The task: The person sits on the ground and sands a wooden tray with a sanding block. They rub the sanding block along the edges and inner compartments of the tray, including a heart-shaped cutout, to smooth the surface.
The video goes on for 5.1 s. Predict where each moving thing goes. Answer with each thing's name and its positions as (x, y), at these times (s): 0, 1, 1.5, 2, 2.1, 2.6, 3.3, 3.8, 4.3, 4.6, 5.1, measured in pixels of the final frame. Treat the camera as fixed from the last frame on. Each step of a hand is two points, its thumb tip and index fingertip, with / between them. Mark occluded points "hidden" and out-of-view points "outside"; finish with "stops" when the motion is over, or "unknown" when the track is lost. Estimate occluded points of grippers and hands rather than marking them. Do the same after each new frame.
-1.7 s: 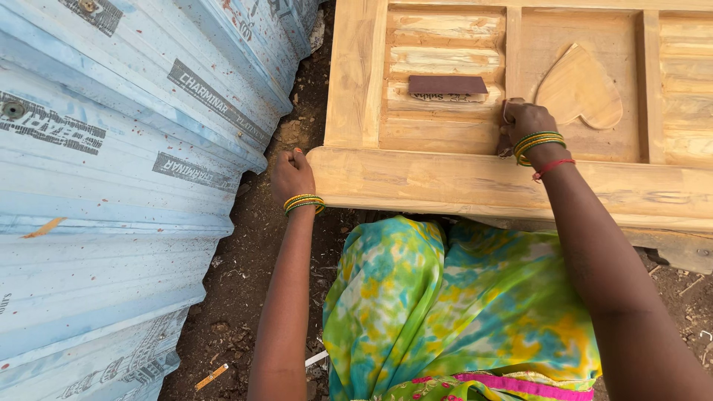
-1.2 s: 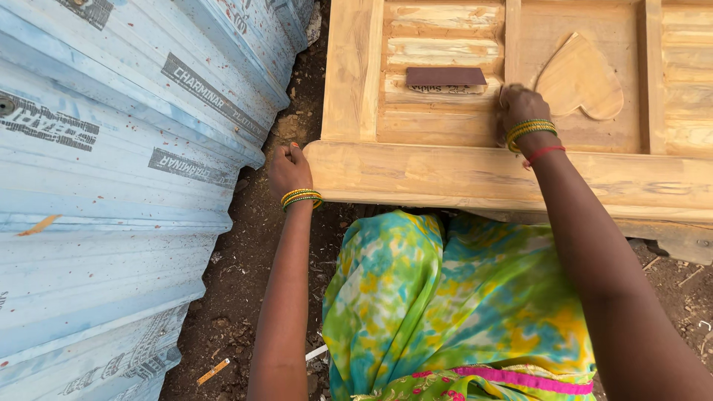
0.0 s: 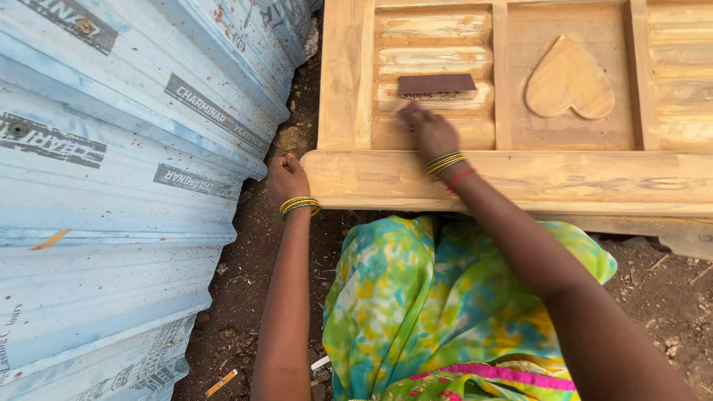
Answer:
small worn maroon sandpaper piece: (409, 114) (433, 115) (466, 110) (476, 115) (452, 112) (405, 121) (376, 112) (367, 113) (373, 85) (365, 146) (370, 144)
right hand: (427, 120)/(419, 111) (444, 123)/(446, 119) (462, 118)/(469, 118) (478, 115)/(479, 118) (452, 117)/(453, 117) (414, 125)/(407, 124) (374, 129)/(380, 127) (367, 130)/(373, 128) (380, 108)/(380, 105) (385, 140)/(375, 138) (383, 136)/(375, 137)

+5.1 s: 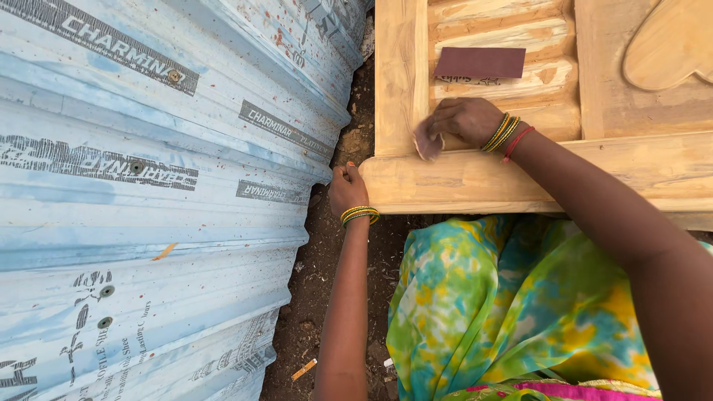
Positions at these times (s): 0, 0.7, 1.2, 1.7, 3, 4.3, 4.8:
small worn maroon sandpaper piece: (428, 139) (419, 100) (455, 101) (473, 100) (454, 103) (445, 107) (495, 97)
right hand: (440, 129)/(432, 131) (443, 109)/(433, 109) (468, 108)/(467, 109) (488, 99)/(488, 102) (466, 109)/(464, 109) (472, 108)/(462, 109) (503, 99)/(506, 100)

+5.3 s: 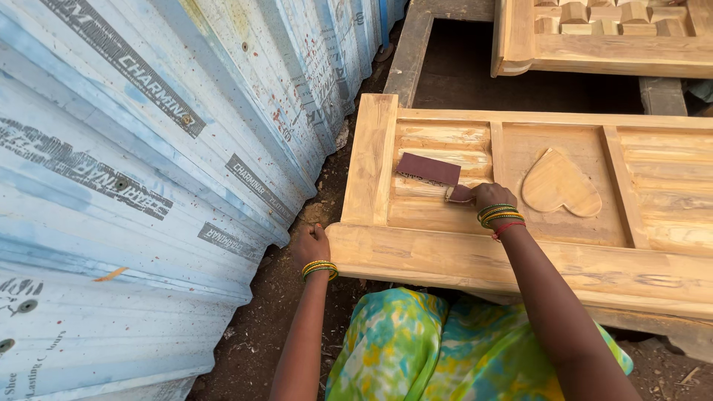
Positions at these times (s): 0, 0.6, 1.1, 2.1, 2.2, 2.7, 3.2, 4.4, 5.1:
small worn maroon sandpaper piece: (460, 195) (460, 198) (436, 197) (476, 194) (474, 197) (480, 200) (479, 206) (479, 198) (478, 213)
right hand: (471, 201)/(467, 199) (466, 196)/(466, 199) (445, 203)/(438, 204) (481, 198)/(482, 200) (477, 204)/(479, 208) (485, 215)/(483, 205) (492, 216)/(482, 208) (492, 205)/(483, 197) (504, 222)/(486, 214)

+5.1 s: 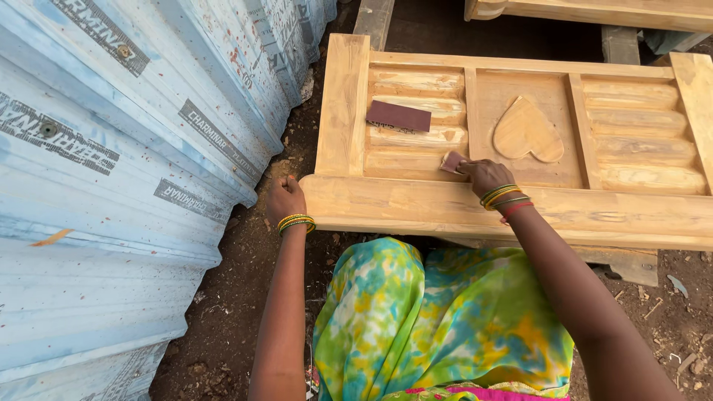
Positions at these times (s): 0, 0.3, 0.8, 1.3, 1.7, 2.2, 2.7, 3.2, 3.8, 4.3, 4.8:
small worn maroon sandpaper piece: (453, 163) (475, 129) (379, 149) (415, 154) (453, 148) (417, 144) (390, 150) (375, 156) (390, 157) (437, 150) (405, 126)
right hand: (479, 170)/(461, 164) (490, 152)/(475, 139) (395, 155)/(383, 152) (414, 164)/(419, 157) (448, 148)/(453, 151) (412, 147)/(422, 149) (397, 146)/(398, 148) (383, 152)/(385, 154) (392, 156)/(404, 159) (435, 149)/(445, 157) (406, 132)/(401, 124)

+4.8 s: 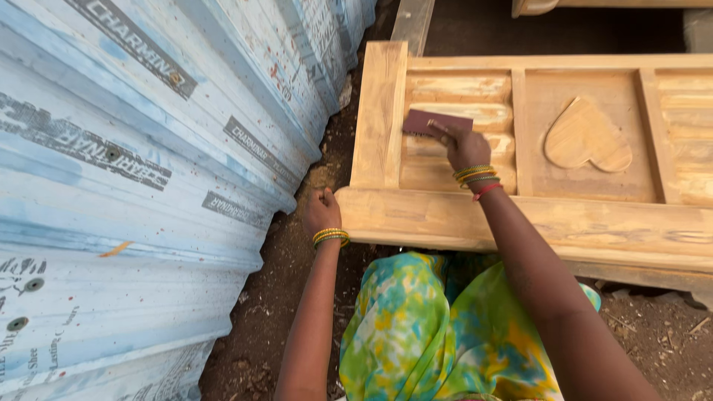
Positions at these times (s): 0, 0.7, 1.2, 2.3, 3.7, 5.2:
small worn maroon sandpaper piece: (441, 130) (415, 161) (411, 147) (393, 174) (413, 177) (406, 179)
right hand: (442, 137)/(436, 129) (430, 154)/(413, 155) (427, 152)/(411, 154) (408, 177)/(408, 168) (421, 184)/(419, 172) (412, 176)/(419, 172)

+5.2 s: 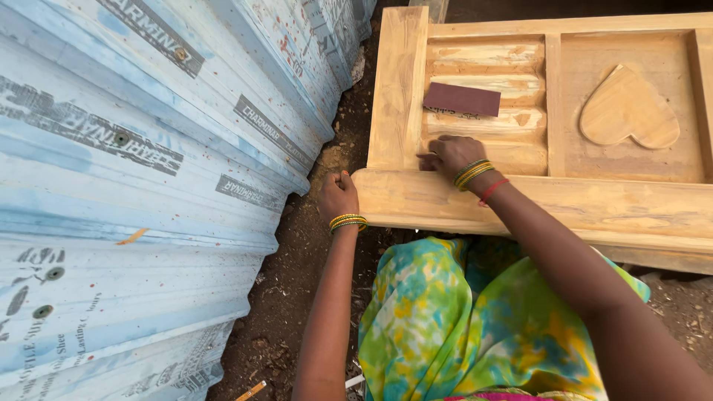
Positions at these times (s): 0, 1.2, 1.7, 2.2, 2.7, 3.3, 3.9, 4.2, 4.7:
small worn maroon sandpaper piece: (428, 160) (431, 158) (479, 164) (534, 154) (456, 158) (502, 135) (498, 138) (498, 132) (498, 125)
left hand: (343, 169)/(343, 179) (344, 169)/(343, 179) (346, 171)/(344, 180) (345, 170)/(344, 182) (341, 167)/(339, 177) (432, 139)/(419, 141) (487, 134)/(470, 138) (495, 139)/(478, 135) (502, 140)/(480, 126)
right hand: (435, 157)/(442, 153) (432, 161)/(435, 161) (470, 166)/(480, 164) (528, 164)/(538, 157) (457, 159)/(459, 158) (504, 125)/(504, 123) (504, 137)/(504, 138) (502, 130)/(516, 139) (503, 126)/(520, 130)

